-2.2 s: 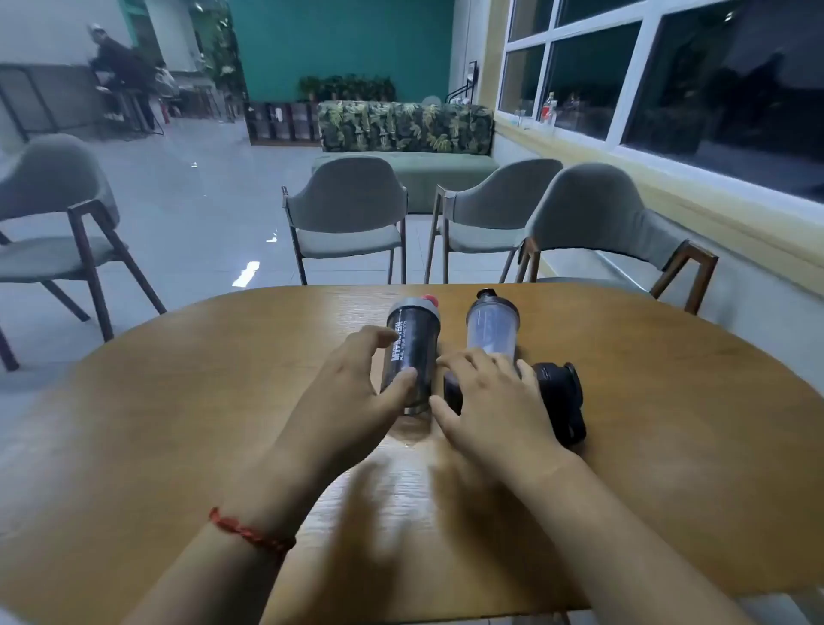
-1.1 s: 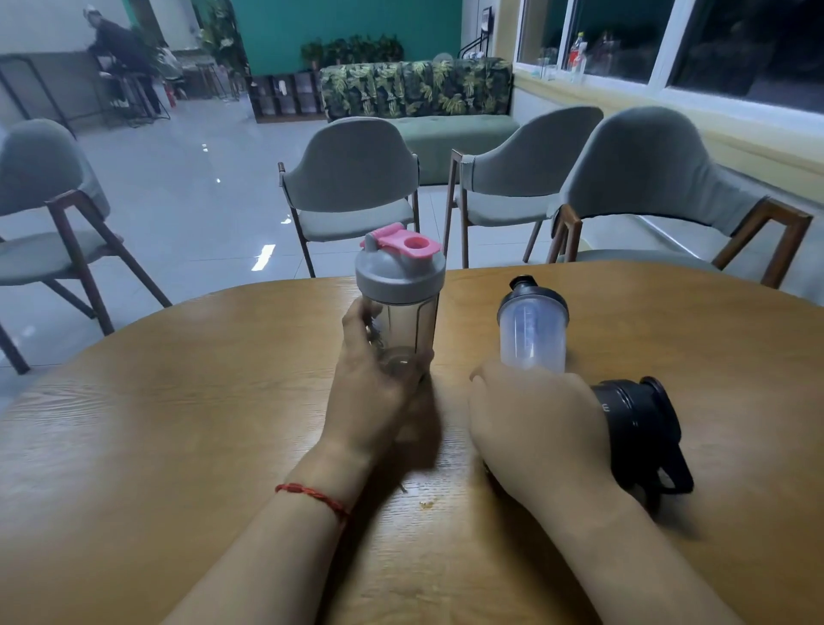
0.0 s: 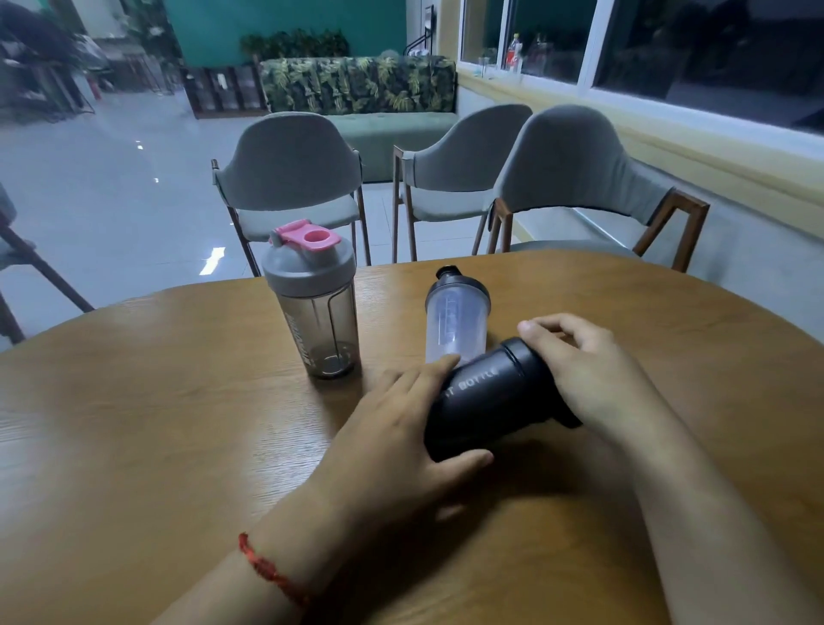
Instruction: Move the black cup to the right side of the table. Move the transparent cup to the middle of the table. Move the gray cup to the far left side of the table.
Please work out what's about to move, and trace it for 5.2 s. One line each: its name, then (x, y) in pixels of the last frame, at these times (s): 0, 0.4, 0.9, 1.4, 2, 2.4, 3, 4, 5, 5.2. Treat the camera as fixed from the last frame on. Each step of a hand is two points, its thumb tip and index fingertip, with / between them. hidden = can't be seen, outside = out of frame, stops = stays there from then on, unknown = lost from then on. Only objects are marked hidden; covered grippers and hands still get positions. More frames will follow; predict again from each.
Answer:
gray shaker cup with pink cap: (317, 304) (317, 304) (317, 304) (317, 304) (317, 304) (317, 304) (317, 304) (234, 306) (38, 264) (40, 270)
black shaker cup: (496, 394) (467, 333) (571, 310) stops
left hand: (491, 454)/(462, 348) (477, 406)/(424, 312) (469, 426)/(461, 355) (448, 408)/(439, 348) (420, 364)/(403, 338) (434, 384)/(422, 351) (262, 400)/(260, 383) (54, 450)/(61, 424) (19, 426)/(20, 406) (19, 423)/(20, 402)
right hand: (525, 318)/(520, 331) (452, 338)/(490, 274) (545, 319)/(609, 268) (493, 312)/(481, 281) (430, 372)/(456, 309) (428, 362)/(465, 302) (389, 302)/(426, 210) (214, 360)/(258, 313) (55, 329)/(105, 288) (76, 347)/(129, 286)

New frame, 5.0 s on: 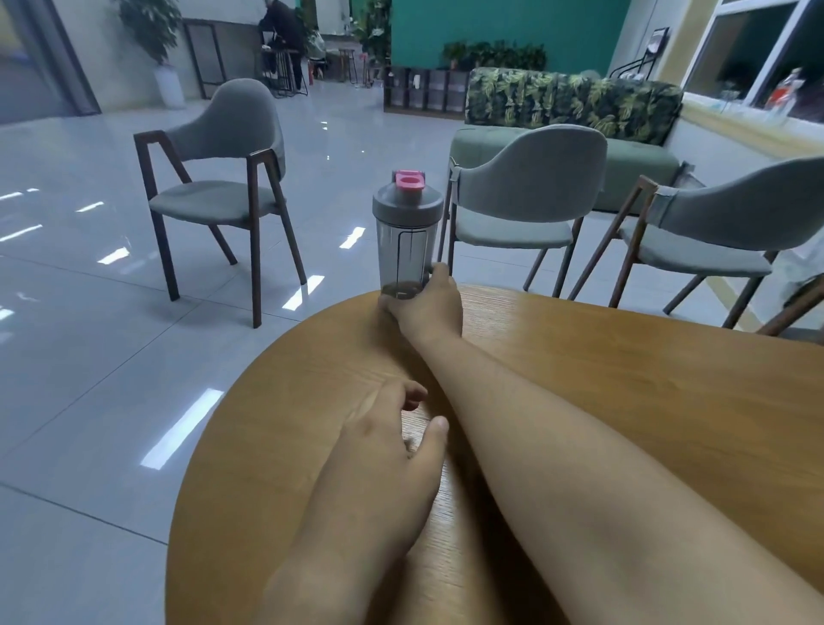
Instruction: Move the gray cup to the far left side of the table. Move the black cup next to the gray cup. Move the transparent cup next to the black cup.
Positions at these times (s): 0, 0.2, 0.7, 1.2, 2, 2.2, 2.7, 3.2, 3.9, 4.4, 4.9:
black shaker cup: outside outside outside outside outside (751, 318) (537, 308) (516, 285) (470, 256) stops
left hand: (438, 416)/(432, 392) (452, 417)/(444, 391) (680, 508)/(662, 468) (799, 586)/(782, 542) (732, 475)/(688, 435) (616, 391)/(585, 365) (577, 396)/(507, 344) (475, 404)/(439, 349) (465, 400)/(441, 365) (473, 403)/(445, 363) (545, 433)/(516, 381)
right hand: (382, 300)/(423, 271) (398, 323)/(444, 275) (638, 430)/(664, 363) outside outside outside (676, 293)/(677, 196) (487, 335)/(532, 277) (446, 285)/(487, 254) (444, 285)/(485, 252) (513, 321)/(564, 267)

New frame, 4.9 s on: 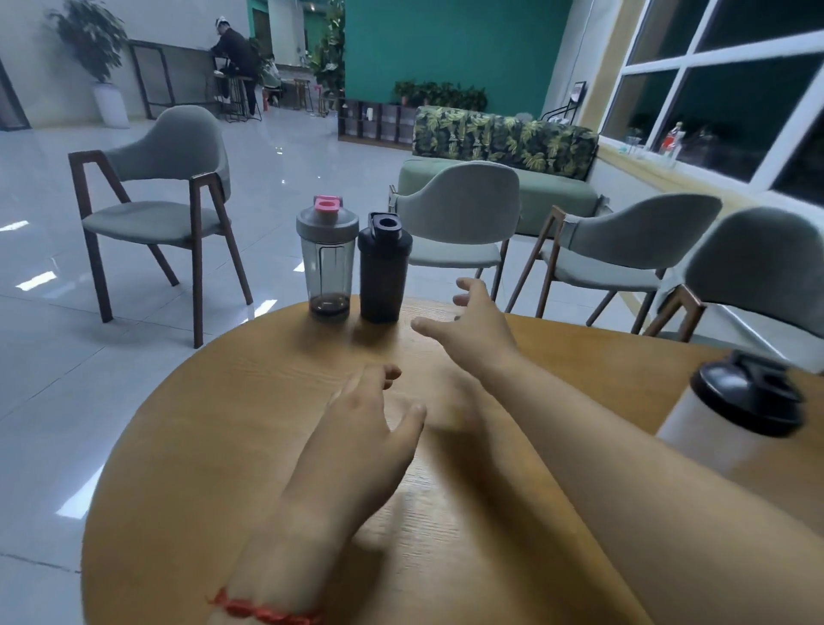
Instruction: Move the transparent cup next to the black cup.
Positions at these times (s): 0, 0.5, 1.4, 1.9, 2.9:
translucent shaker cup with black lid: (727, 415) (727, 415) (498, 273) (438, 283) (436, 279)
left hand: (419, 398)/(402, 362) (568, 452)/(550, 407) (442, 403)/(432, 377) (432, 398)/(422, 374) (438, 398)/(428, 369)
right hand: (411, 318)/(457, 275) (713, 384)/(758, 314) (477, 288)/(507, 258) (417, 294)/(445, 275) (419, 301)/(448, 281)

